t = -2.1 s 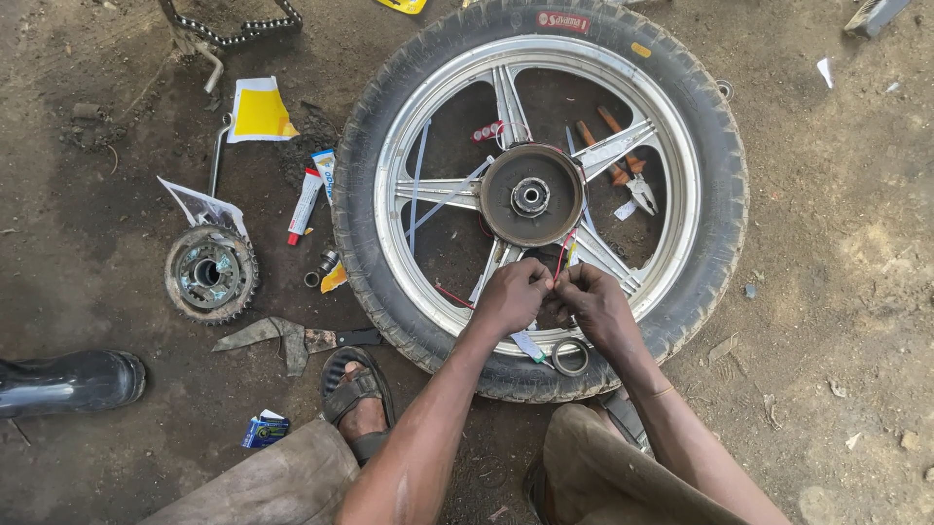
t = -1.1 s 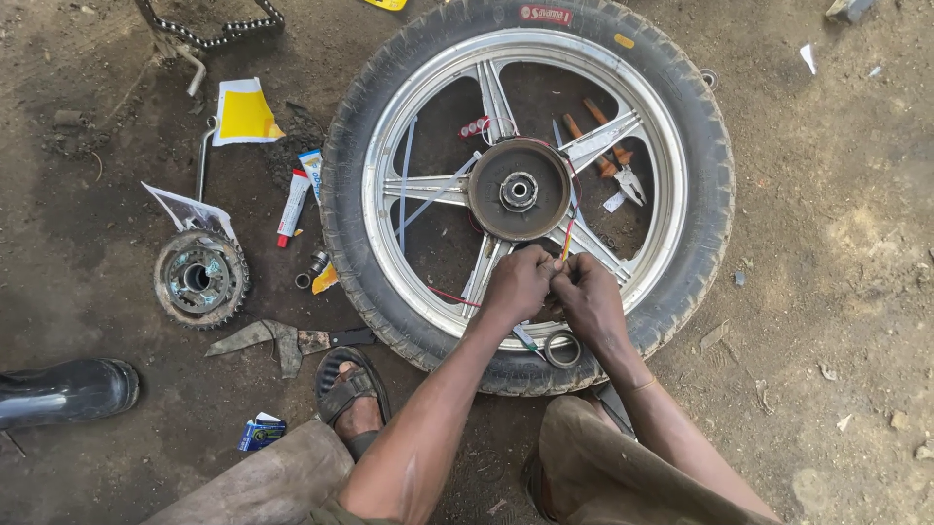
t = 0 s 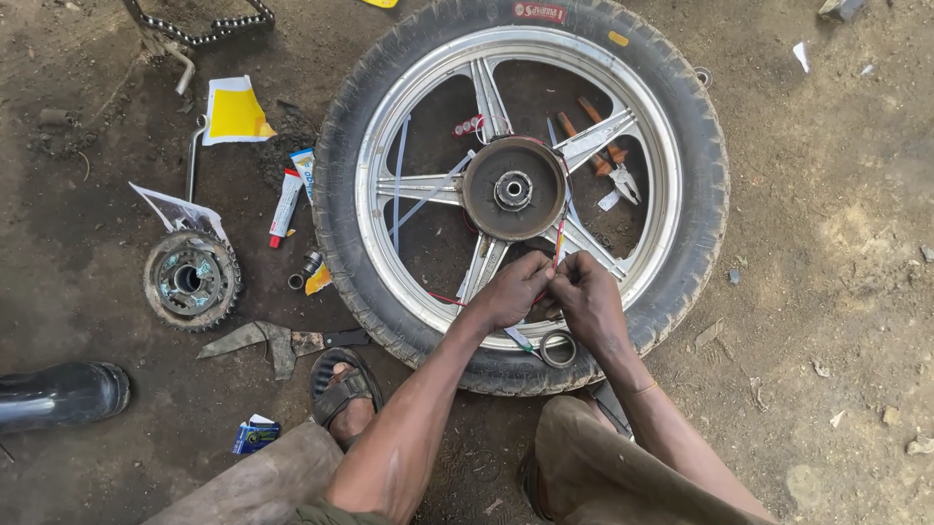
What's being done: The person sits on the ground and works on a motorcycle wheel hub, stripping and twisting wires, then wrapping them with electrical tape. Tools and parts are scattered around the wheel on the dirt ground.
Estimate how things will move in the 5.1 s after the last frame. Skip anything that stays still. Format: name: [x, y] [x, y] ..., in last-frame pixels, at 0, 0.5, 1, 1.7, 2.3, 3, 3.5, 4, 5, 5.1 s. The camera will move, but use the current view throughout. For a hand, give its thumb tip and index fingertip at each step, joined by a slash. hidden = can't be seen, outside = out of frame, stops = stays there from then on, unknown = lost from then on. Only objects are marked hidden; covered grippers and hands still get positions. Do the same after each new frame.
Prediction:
red and black wires: [556, 261] [549, 259] [551, 260] [557, 261] [560, 256] [556, 256] [561, 243] [541, 243] [545, 226] [547, 226]
left hand: [552, 270]/[554, 284] [546, 267]/[553, 280] [553, 278]/[554, 279] [551, 274]/[550, 259] [549, 274]/[558, 256] [551, 264]/[552, 249] [558, 267]/[565, 256] [530, 264]/[533, 246] [541, 231]/[546, 237] [542, 230]/[547, 238]
right hand: [545, 283]/[544, 283] [530, 279]/[533, 281] [540, 279]/[537, 274] [552, 279]/[550, 275] [560, 276]/[557, 274] [556, 270]/[555, 264] [569, 271]/[566, 267] [555, 265]/[547, 254] [548, 241]/[554, 243] [553, 241]/[558, 244]

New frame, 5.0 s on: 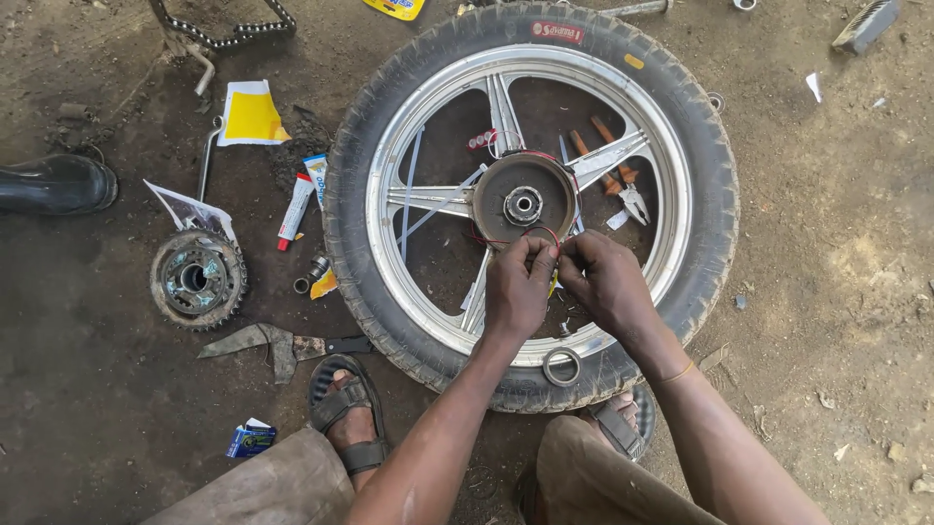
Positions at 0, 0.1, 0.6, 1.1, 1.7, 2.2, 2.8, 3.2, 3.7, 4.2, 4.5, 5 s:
red and black wires: [555, 244] [557, 244] [559, 239] [559, 234] [559, 244] [559, 249] [551, 256] [558, 266] [570, 271] [566, 285] [565, 287] [564, 277]
left hand: [551, 248]/[556, 255] [552, 248]/[556, 256] [564, 244]/[555, 253] [565, 240]/[560, 251] [556, 241]/[555, 256] [559, 261]/[550, 265] [548, 265]/[551, 272] [547, 286]/[548, 292] [555, 297]/[558, 275] [550, 309]/[556, 309] stops
right hand: [558, 259]/[563, 261] [562, 259]/[567, 262] [570, 252]/[576, 261] [564, 246]/[574, 255] [569, 258]/[564, 262] [568, 264]/[565, 266] [565, 262]/[562, 264] [578, 270]/[568, 262] [562, 293]/[557, 288] [567, 302]/[559, 292] [557, 308]/[557, 301] [557, 309]/[559, 302]

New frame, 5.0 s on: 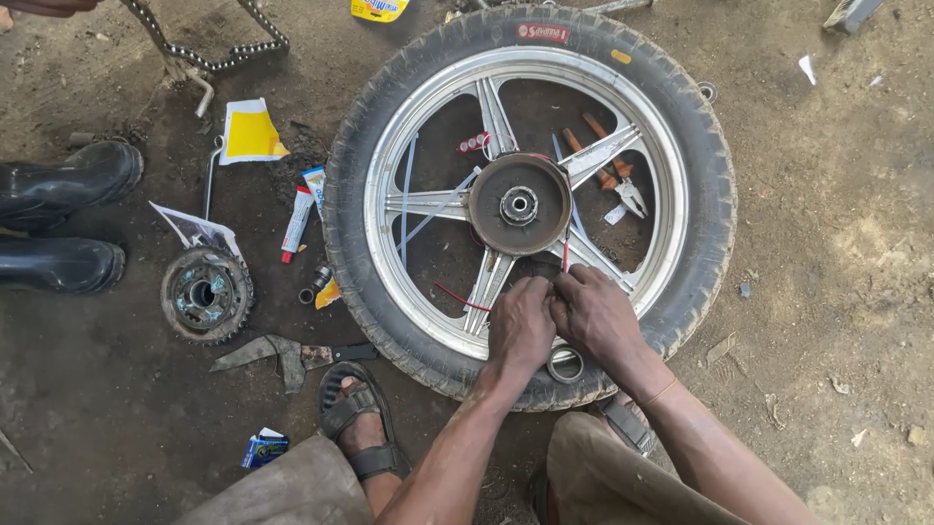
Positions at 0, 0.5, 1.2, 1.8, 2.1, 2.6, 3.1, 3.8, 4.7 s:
red and black wires: [560, 273] [559, 293] [556, 294] [557, 289] [554, 295] [535, 280] [534, 290] [544, 288] [544, 279]
left hand: [549, 303]/[551, 304] [546, 303]/[552, 305] [551, 305]/[552, 304] [545, 309]/[552, 308] [542, 309]/[547, 306] [522, 294]/[530, 294] [533, 290]/[537, 293] [537, 287]/[544, 290] [536, 294]/[538, 295]
right hand: [555, 305]/[557, 298] [572, 296]/[561, 295] [560, 309]/[562, 303] [564, 305]/[560, 301] [564, 304]/[554, 294] [553, 302]/[545, 286] [539, 296]/[540, 291] [552, 294]/[547, 290] [548, 294]/[542, 286]

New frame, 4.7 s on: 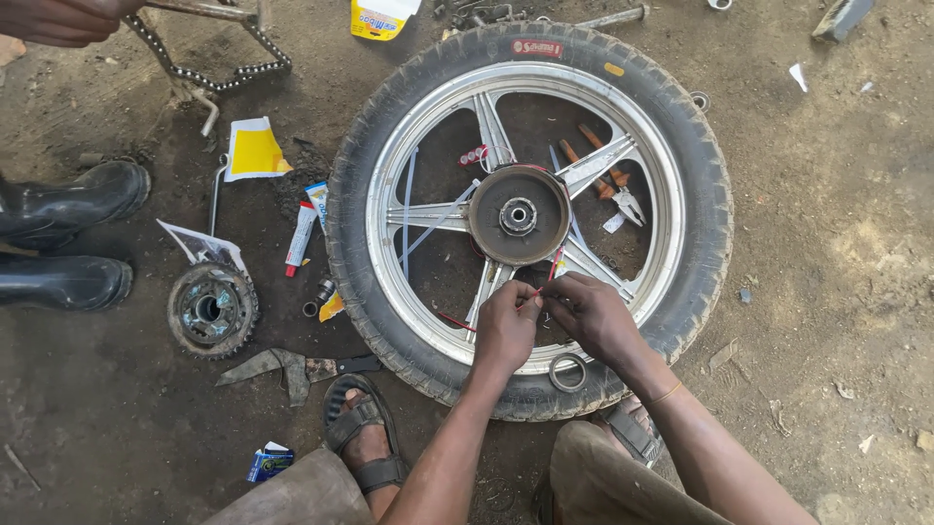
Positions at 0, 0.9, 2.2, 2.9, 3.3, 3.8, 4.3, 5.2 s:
red and black wires: [543, 287] [550, 292] [524, 277] [540, 292] [542, 300] [543, 295] [545, 290] [535, 288]
small white LED strip: hidden hidden [502, 336] [537, 334] [539, 346] [556, 342] [555, 286] hidden
left hand: [535, 302]/[538, 303] [540, 312]/[541, 311] [511, 297]/[517, 293] [534, 304]/[535, 300] [542, 310]/[542, 306] [547, 307]/[545, 302] [539, 304]/[540, 294] [528, 302]/[530, 294]
right hand: [548, 301]/[541, 294] [554, 311]/[549, 305] [507, 342]/[511, 335] [532, 326]/[539, 315] [544, 309]/[544, 298] [556, 313]/[551, 308] [553, 304]/[560, 295] [544, 300]/[540, 292]

